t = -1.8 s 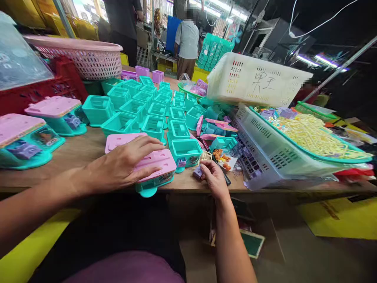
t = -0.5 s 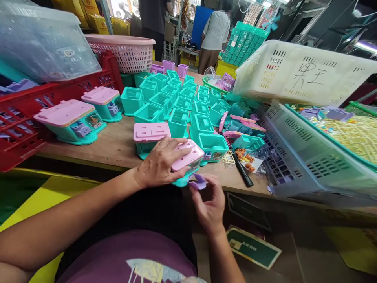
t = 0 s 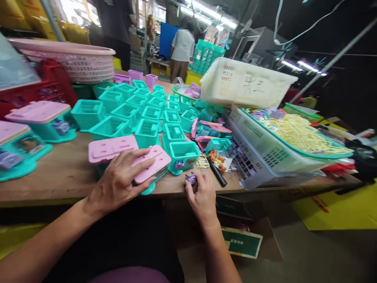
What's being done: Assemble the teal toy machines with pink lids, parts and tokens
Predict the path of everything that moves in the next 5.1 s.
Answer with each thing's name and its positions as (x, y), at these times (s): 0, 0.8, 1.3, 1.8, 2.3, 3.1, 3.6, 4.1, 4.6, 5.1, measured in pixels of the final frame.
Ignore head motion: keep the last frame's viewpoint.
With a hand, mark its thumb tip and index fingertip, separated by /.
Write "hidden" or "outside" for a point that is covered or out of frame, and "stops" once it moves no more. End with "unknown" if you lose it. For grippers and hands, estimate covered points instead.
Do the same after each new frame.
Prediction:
teal toy machine with pink lid: (151, 167) (158, 167) (156, 168) (157, 171) (154, 169) (153, 166) (153, 165) (147, 170) (144, 170) (147, 169)
small purple plastic insert: hidden (229, 179) (242, 189) (160, 182) (156, 179) hidden hidden hidden hidden (145, 181)
left hand: (150, 177)/(159, 159) (159, 188)/(176, 177) (152, 176)/(158, 157) (152, 169)/(156, 156) (152, 167)/(154, 154) (156, 169)/(157, 156) (158, 179)/(155, 156) (146, 180)/(155, 161) (138, 184)/(149, 167) (140, 180)/(148, 164)
right hand: (187, 182)/(190, 174) (229, 190)/(230, 177) (243, 196)/(239, 187) (161, 185)/(159, 181) (157, 182)/(156, 180) (155, 184)/(150, 184) (156, 184)/(152, 182) (159, 171)/(158, 153) (163, 177)/(161, 162) (144, 185)/(145, 190)

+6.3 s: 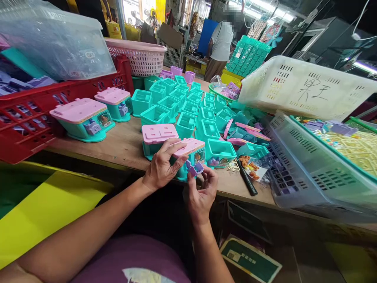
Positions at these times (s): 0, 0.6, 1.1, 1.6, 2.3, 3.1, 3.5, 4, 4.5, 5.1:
purple plastic chute part: (196, 168) (191, 175) (190, 178) (190, 174) (188, 173) (193, 180) stops
left hand: (187, 157)/(189, 145) (188, 163)/(190, 148) (187, 168)/(190, 151) (183, 169)/(188, 151) (185, 170)/(189, 151) (190, 176)/(196, 158) (188, 173)/(184, 140) (186, 174)/(188, 145) stops
right hand: (191, 177)/(201, 169) (187, 183)/(196, 173) (189, 184)/(195, 176) (188, 181)/(194, 173) (189, 180)/(193, 171) (188, 185)/(194, 177) (188, 185)/(194, 177) (187, 186)/(193, 178) (187, 185)/(193, 178) (185, 183)/(193, 178)

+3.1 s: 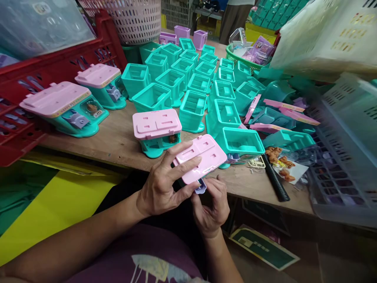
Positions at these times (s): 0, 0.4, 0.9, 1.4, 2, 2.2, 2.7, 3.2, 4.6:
teal toy machine with pink lid: (200, 160) (196, 159) (196, 161) (198, 161) (198, 160) (196, 157) (190, 158) (182, 155) (173, 154)
purple plastic chute part: (200, 186) (201, 186) (200, 188) (201, 188) (200, 186) (198, 178) (196, 175) (185, 171) hidden
left hand: (196, 184)/(203, 161) (193, 178)/(185, 135) (191, 180)/(192, 141) (192, 180)/(195, 141) (194, 177)/(196, 141) (199, 197)/(195, 138) (198, 188)/(170, 130) (195, 177)/(170, 129) (179, 177)/(169, 126)
right hand: (194, 191)/(201, 182) (194, 190)/(202, 182) (193, 192)/(201, 183) (193, 191)/(201, 183) (191, 188)/(200, 183) (188, 184)/(202, 176) (198, 174)/(189, 146) (185, 180)/(176, 138) (171, 177)/(168, 132)

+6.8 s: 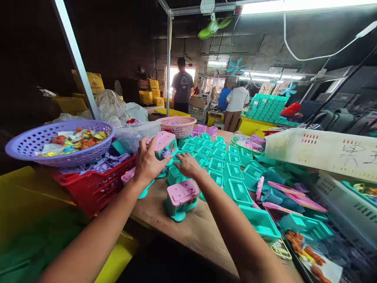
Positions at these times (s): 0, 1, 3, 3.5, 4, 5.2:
teal toy machine with pink lid: (163, 147) (175, 149) stops
teal toy machine with pink lid: (183, 199) (183, 199) (194, 212) (198, 211) (203, 209) (215, 218)
open teal toy housing: (177, 172) (182, 178) stops
clear plastic window cover: hidden hidden hidden hidden outside (238, 255)
left hand: (171, 156)/(159, 136) (178, 152)/(176, 146) (193, 205)/(190, 193) (196, 204)/(191, 190) (202, 210)/(190, 184) (224, 241)/(235, 219)
right hand: (174, 163)/(176, 158) (176, 161)/(180, 163) (210, 210)/(212, 205) outside/(350, 278) (340, 282)/(343, 274) (245, 261)/(247, 245)

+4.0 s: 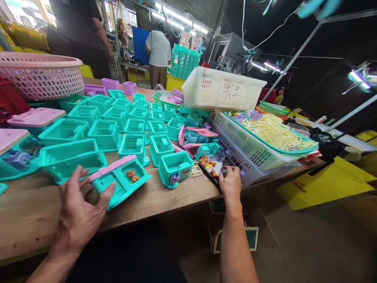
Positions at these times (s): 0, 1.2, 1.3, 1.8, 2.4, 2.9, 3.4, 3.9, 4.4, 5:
teal toy machine with pink lid: (121, 182) (132, 185) (120, 188) (97, 190) (93, 200) (95, 202) (97, 205) (97, 205) (93, 207) (86, 204)
clear plastic window cover: (224, 171) (165, 199) (158, 193) (143, 196) (158, 201) (141, 181) (140, 182) (136, 183) (133, 184) (132, 182)
left hand: (114, 185)/(80, 163) (146, 199)/(152, 173) (115, 205)/(138, 183) (103, 205)/(80, 171) (103, 214)/(91, 177) unknown
right hand: (222, 171)/(223, 167) (169, 200)/(171, 186) (164, 198)/(164, 187) (137, 207)/(139, 190) (162, 205)/(158, 197) (139, 177)/(146, 179) (139, 180)/(146, 182) (137, 179)/(144, 182) (133, 181)/(129, 175) (131, 175)/(132, 172)

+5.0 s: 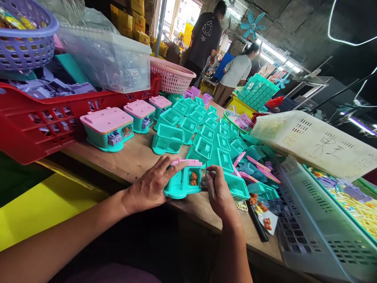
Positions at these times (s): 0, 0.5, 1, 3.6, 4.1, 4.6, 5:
teal toy machine with pink lid: (185, 178) (186, 178) (184, 181) (267, 165) stops
clear plastic window cover: (204, 179) (197, 176) (196, 182) hidden hidden hidden hidden
purple plastic chute part: hidden hidden hidden (331, 182) (347, 178) (367, 172) (309, 212)
left hand: (176, 185)/(193, 162) (177, 185)/(195, 163) (170, 184)/(194, 169) (312, 185)/(323, 185) (320, 187)/(324, 187) (330, 188)/(335, 191) (262, 198)/(264, 199)
right hand: (208, 174)/(206, 171) (201, 174)/(199, 170) (193, 186)/(207, 161) (327, 185)/(327, 184) (329, 183)/(326, 180) outside/(363, 165) (314, 207)/(307, 202)

